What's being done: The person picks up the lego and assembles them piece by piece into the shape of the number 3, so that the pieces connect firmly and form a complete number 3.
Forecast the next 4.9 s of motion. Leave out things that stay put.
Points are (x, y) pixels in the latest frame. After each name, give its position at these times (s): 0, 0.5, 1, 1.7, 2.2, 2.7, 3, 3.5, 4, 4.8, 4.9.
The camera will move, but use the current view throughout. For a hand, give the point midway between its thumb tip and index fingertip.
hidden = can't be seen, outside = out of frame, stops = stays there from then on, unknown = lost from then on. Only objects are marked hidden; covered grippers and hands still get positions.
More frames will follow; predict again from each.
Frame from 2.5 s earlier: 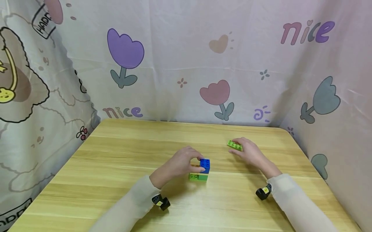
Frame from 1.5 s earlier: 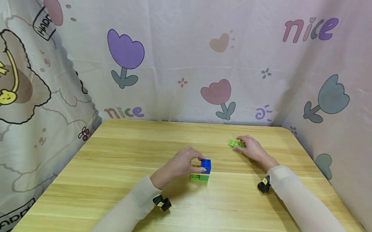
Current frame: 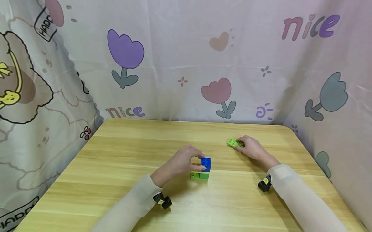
lime green lego plate: (235, 143) (235, 144) (233, 144) (227, 145) (223, 147) (216, 154) (211, 158) (206, 159) (202, 159) stops
right hand: (234, 145) (234, 145) (232, 145) (225, 148) (221, 150) (214, 157) (210, 161) (204, 162) (200, 163) stops

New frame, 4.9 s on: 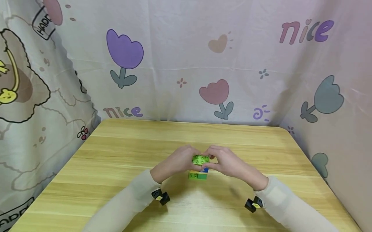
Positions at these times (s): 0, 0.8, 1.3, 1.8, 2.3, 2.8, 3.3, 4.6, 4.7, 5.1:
lime green lego plate: (201, 160) (199, 160) (199, 160) (200, 160) (199, 160) (199, 161) (199, 161) (201, 148) (202, 147) (202, 142)
blue, yellow and green lego stack: (198, 173) (198, 173) (198, 173) (198, 173) (198, 173) (198, 173) (199, 172) (203, 164) (203, 163) (204, 158)
left hand: (201, 167) (198, 166) (198, 165) (194, 164) (189, 165) (189, 173) (189, 172) (191, 163) (192, 161) (192, 157)
right hand: (199, 164) (199, 165) (198, 165) (199, 163) (201, 164) (202, 168) (201, 172) (205, 162) (205, 160) (206, 153)

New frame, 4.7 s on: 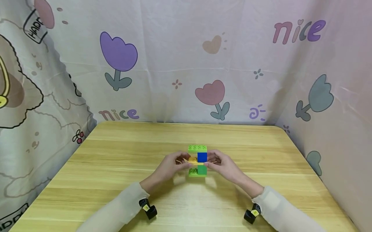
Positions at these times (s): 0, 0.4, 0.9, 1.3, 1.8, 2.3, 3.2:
lime green lego plate: (198, 148) (198, 143) (199, 140) (198, 140) (198, 143) (198, 144) (198, 147)
blue, yellow and green lego stack: (198, 164) (199, 159) (200, 155) (199, 155) (199, 156) (199, 157) (200, 159)
left hand: (188, 163) (188, 159) (189, 154) (190, 153) (190, 155) (190, 157) (191, 160)
right hand: (201, 161) (202, 154) (202, 148) (202, 147) (201, 150) (201, 150) (200, 153)

